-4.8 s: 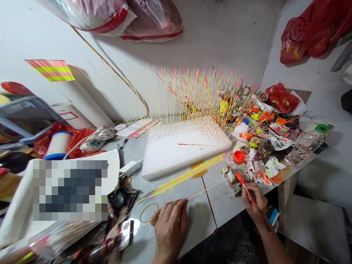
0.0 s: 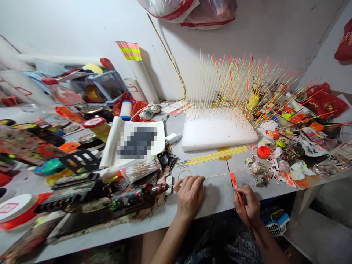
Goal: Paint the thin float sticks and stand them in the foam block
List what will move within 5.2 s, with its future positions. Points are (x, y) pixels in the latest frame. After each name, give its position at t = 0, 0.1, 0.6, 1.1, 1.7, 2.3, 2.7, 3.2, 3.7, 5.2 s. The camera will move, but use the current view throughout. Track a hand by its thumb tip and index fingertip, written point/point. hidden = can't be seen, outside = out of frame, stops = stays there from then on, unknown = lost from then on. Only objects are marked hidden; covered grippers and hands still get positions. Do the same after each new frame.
orange-tipped paintbrush: (241, 202) (240, 201) (239, 199) (235, 204) (231, 201) (229, 209) (221, 206) (222, 204) (224, 209) (277, 144)
thin float stick: (215, 176) (214, 175) (214, 176) (215, 176) (212, 177) (209, 177) (204, 179) (204, 180) (206, 179) (210, 176)
left hand: (201, 179)/(204, 179) (201, 180)/(204, 179) (199, 181)/(204, 180) (199, 181)/(204, 179) (199, 182)/(204, 180) (194, 183)/(199, 182) (190, 184)/(195, 182) (190, 184)/(195, 183) (189, 184)/(195, 183) (189, 182)/(193, 179)
right hand: (237, 193)/(236, 192) (237, 192)/(235, 191) (236, 192)/(234, 191) (232, 197)/(230, 197) (228, 195)/(226, 194) (225, 203)/(222, 204) (220, 199)/(216, 198) (219, 197)/(216, 196) (221, 202)/(217, 202) (266, 143)/(268, 149)

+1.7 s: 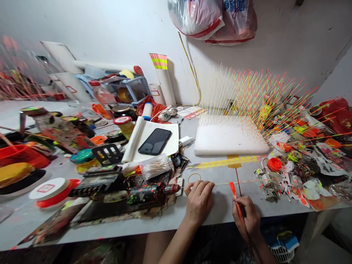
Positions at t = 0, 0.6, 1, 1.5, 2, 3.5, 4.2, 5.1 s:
orange-tipped paintbrush: (240, 211) (239, 220) (231, 215) (230, 214) (233, 219) (290, 157) (292, 163) (234, 225)
thin float stick: (223, 183) (219, 184) (215, 184) (215, 185) (216, 184) (219, 182) (220, 182) (216, 186)
left hand: (210, 187)/(215, 186) (204, 188)/(210, 187) (201, 188)/(206, 187) (201, 188)/(206, 187) (200, 188)/(206, 187) (200, 186)/(204, 183) (200, 186)/(204, 184) (201, 188)/(206, 188)
right hand: (237, 205)/(235, 203) (234, 213)/(232, 213) (229, 208)/(225, 206) (228, 206)/(226, 204) (230, 211)/(227, 211) (278, 155)/(280, 161) (285, 160)/(281, 162) (231, 218)/(229, 217)

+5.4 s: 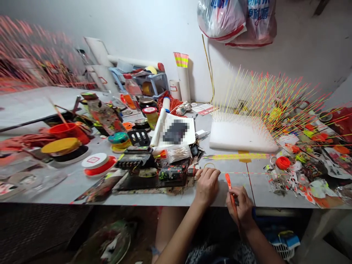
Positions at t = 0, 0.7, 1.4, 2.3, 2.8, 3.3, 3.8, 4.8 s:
orange-tipped paintbrush: (234, 203) (233, 200) (233, 200) (228, 204) (224, 202) (224, 200) (223, 204) (217, 201)
thin float stick: (231, 173) (229, 173) (229, 173) (224, 173) (224, 173) (223, 173) stops
left hand: (216, 173)/(220, 174) (216, 174)/(221, 175) (217, 174)/(221, 175) (208, 175)/(214, 174) (207, 175)/(213, 174) (207, 175)/(213, 174) (206, 175)/(212, 174) (203, 175)/(209, 174)
right hand: (232, 194)/(229, 193) (231, 192)/(229, 191) (231, 191)/(229, 190) (226, 198)/(223, 197) (223, 193)/(220, 192) (223, 192)/(220, 191) (222, 197)/(218, 196) (215, 193)/(212, 190)

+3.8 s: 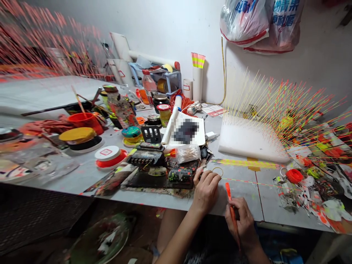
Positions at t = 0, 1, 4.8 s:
orange-tipped paintbrush: (233, 214) (225, 210) (314, 208)
right hand: (231, 206)/(228, 205) (224, 201)/(221, 197) (311, 199)/(308, 197)

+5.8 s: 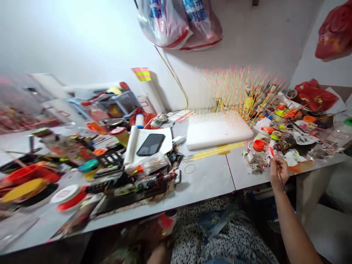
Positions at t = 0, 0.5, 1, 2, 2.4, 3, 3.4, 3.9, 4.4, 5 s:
orange-tipped paintbrush: (277, 167) (276, 168) (274, 169) (272, 167) (273, 169) (275, 169) (279, 148) (270, 132) (275, 135) (273, 141)
right hand: (272, 160)/(273, 160) (271, 163)/(272, 163) (269, 162)/(269, 161) (268, 161)/(268, 160) (268, 163)/(269, 162) (269, 164)/(271, 163) (270, 146)/(272, 148) (259, 135)/(265, 141) (265, 133)/(270, 139) (265, 141)/(264, 144)

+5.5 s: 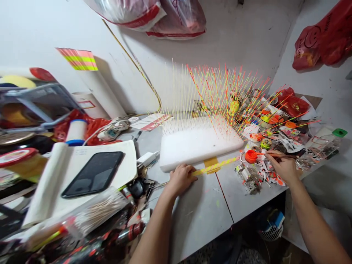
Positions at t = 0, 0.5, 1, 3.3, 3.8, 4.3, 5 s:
orange-tipped paintbrush: (277, 155) (264, 149) (265, 152) hidden (307, 189) (286, 199) (266, 196)
thin float stick: hidden hidden hidden (220, 202) (209, 194) (217, 186) (211, 188)
left hand: (195, 178)/(194, 173) (191, 171)/(194, 173) (191, 170)/(193, 172) (209, 207)/(216, 205) (198, 201)/(203, 200) (209, 192)/(211, 192) (197, 197)/(200, 195)
right hand: (268, 155)/(266, 155) (257, 150)/(255, 153) (258, 153)/(256, 155) unknown

